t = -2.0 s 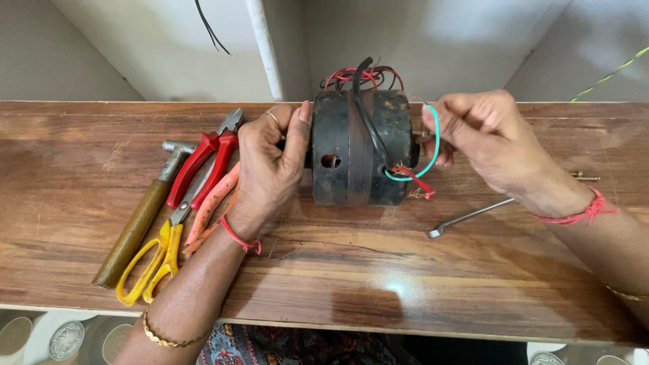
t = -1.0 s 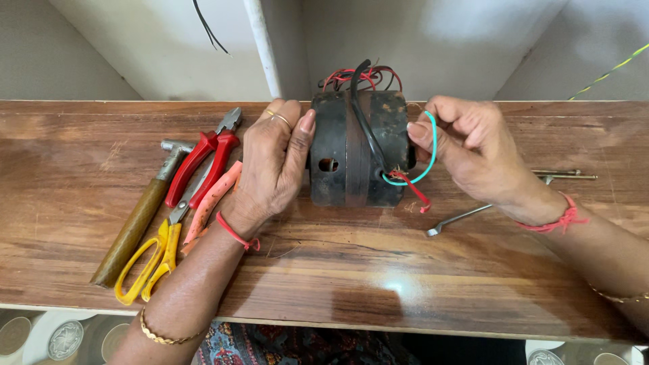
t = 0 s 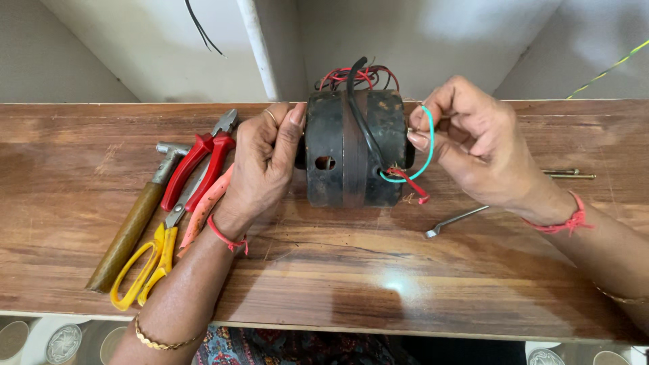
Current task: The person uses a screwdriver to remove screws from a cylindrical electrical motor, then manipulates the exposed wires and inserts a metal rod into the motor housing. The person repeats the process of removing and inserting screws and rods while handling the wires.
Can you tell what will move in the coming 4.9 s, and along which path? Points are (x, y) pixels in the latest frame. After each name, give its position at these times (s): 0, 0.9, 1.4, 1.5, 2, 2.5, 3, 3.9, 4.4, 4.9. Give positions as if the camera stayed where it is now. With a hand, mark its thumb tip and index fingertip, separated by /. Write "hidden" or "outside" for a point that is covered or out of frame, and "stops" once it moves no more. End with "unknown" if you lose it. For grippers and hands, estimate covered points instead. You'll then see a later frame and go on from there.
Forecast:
left hand: (299, 111)/(297, 138) (305, 120)/(288, 150) stops
right hand: (418, 139)/(424, 129) (414, 129)/(415, 141) (425, 143)/(420, 127) (420, 133)/(417, 135) (418, 142)/(416, 125) (419, 147)/(419, 130) (416, 144)/(419, 128) (425, 118)/(411, 138) (414, 146)/(416, 132) (412, 138)/(415, 135)

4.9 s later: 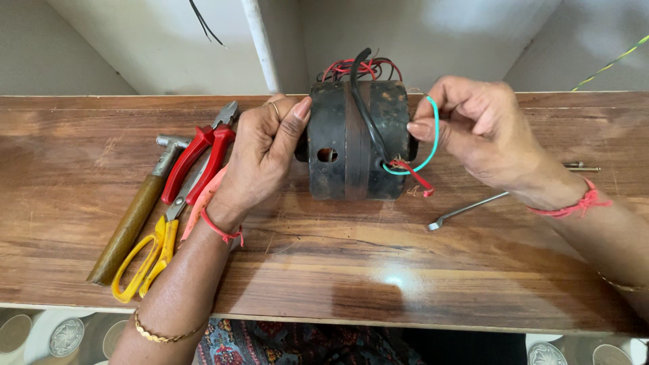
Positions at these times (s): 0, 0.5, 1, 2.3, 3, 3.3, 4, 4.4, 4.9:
long brass bolt: hidden hidden hidden hidden hidden hidden (281, 108) (219, 93) (354, 159)
small metal nut: (419, 123) (419, 123) (420, 123) (420, 123) hidden hidden hidden hidden (444, 89)
left hand: (307, 105)/(292, 140) (307, 106)/(290, 140) (305, 104)/(292, 139) (306, 102)/(289, 138) (306, 104)/(291, 138) (306, 105)/(296, 137) (254, 93)/(246, 130) (174, 72)/(189, 107) (278, 160)/(284, 183)
right hand: (416, 129)/(419, 126) (419, 122)/(411, 135) (426, 110)/(417, 126) (425, 111)/(410, 129) (419, 124)/(415, 131) (423, 127)/(429, 112) (419, 119)/(419, 110) (417, 117)/(414, 106) (451, 96)/(453, 85)

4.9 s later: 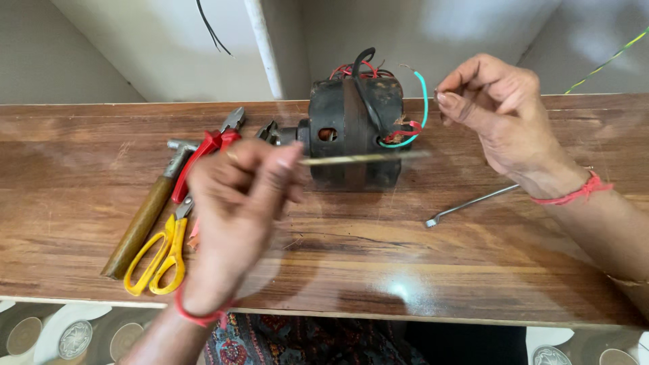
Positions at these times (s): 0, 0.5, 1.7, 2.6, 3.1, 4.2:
black cylindrical electric motor: (355, 134) (355, 134) (366, 141) (359, 142) stops
long brass bolt: (355, 159) (395, 154) (391, 118) (394, 137) (389, 132) (389, 131)
small metal nut: (437, 96) (453, 135) hidden (451, 129) stops
left hand: (286, 160)/(291, 182) (356, 162)/(340, 173) (326, 94)/(333, 123) (361, 134)/(336, 142) (351, 126)/(333, 139) (350, 121)/(331, 135)
right hand: (444, 102)/(445, 93) (470, 131)/(462, 123) (410, 110)/(404, 105) (462, 125)/(456, 115) (455, 131)/(463, 122) (451, 131)/(455, 119)

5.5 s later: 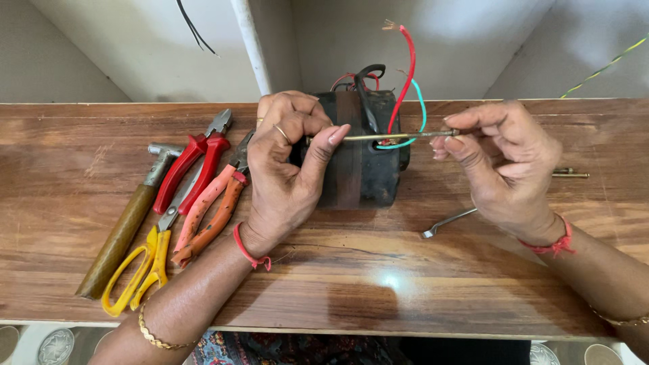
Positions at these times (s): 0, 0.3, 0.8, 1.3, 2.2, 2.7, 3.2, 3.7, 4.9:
long brass bolt: (383, 136) (384, 144) (381, 138) (387, 137) (388, 134) (382, 118) (380, 99) (393, 111) (386, 117)
small metal nut: (454, 132) (448, 146) (451, 142) (457, 133) (456, 134) hidden hidden hidden hidden
left hand: (345, 130)/(329, 140) (335, 122)/(319, 146) (348, 134)/(330, 135) (355, 139)/(334, 136) (354, 137)/(334, 138) (349, 114)/(329, 114) (350, 102)/(328, 102) (359, 107)/(333, 106) (354, 111)/(324, 113)
right hand: (449, 137)/(456, 120) (447, 146)/(456, 135) (446, 148)/(457, 134) (465, 136)/(448, 144) (451, 146)/(459, 132) (441, 113)/(436, 125) (454, 102)/(455, 106) (454, 119)/(457, 108) (435, 139)/(450, 128)

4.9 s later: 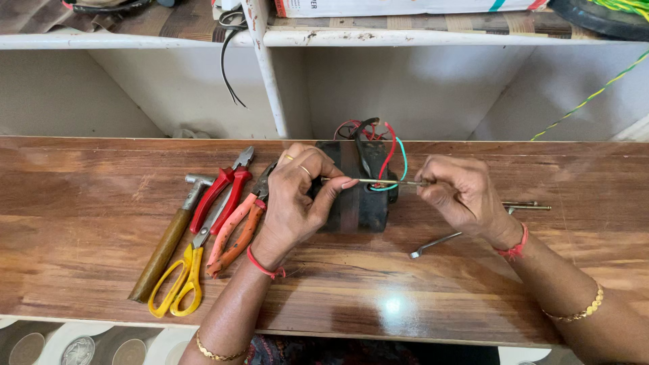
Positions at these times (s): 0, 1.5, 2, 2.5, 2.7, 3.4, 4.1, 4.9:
long brass bolt: (377, 181) (357, 185) (363, 187) hidden hidden hidden (498, 196) (512, 203)
left hand: (354, 181)/(334, 181) (353, 183)/(333, 183) (353, 183)/(333, 183) (354, 181)/(335, 181) (354, 182)/(334, 181) (356, 182)/(336, 180) (353, 171)/(320, 139) (357, 187)/(324, 145)
right hand: (413, 196)/(424, 187) (410, 188)/(423, 185) (416, 190)/(425, 188) (399, 196)/(419, 177) (403, 193)/(419, 182) (403, 194)/(417, 182) (532, 196)/(531, 187) (474, 207)/(472, 196)

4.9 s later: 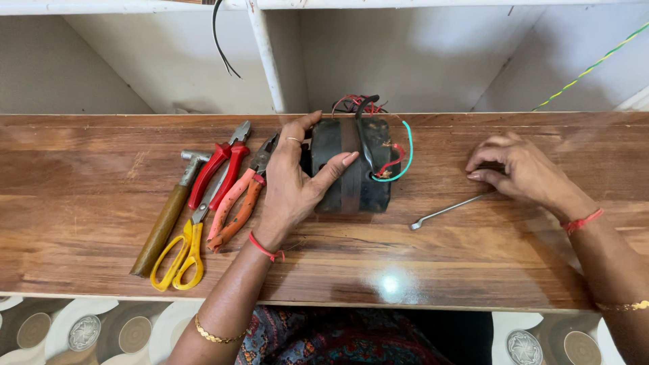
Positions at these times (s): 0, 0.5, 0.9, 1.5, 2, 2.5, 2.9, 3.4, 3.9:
black cylindrical electric motor: (351, 165) (346, 177) (351, 176) (353, 179) (355, 167) (361, 172) (354, 169) stops
long brass bolt: (511, 161) (533, 159) stops
red and black wire bundle: (359, 105) (359, 105) (359, 105) (359, 105) (409, 95) (418, 108) (416, 123) (521, 228) (529, 235)
left hand: (351, 158)/(316, 116) (345, 197)/(307, 137) (340, 191)/(303, 152) (339, 234)/(301, 169) (337, 224)/(300, 153) (331, 152)/(307, 123) (327, 139)/(324, 116) (330, 133)/(326, 114) (308, 134)/(314, 119)
right hand: (472, 179)/(470, 169) (434, 147)/(417, 145) (393, 148)/(375, 148) (394, 179)/(381, 130) (400, 171)/(388, 119) (461, 107)/(477, 73) (423, 125)/(424, 83) (501, 202)/(517, 176) (499, 121)/(468, 88)

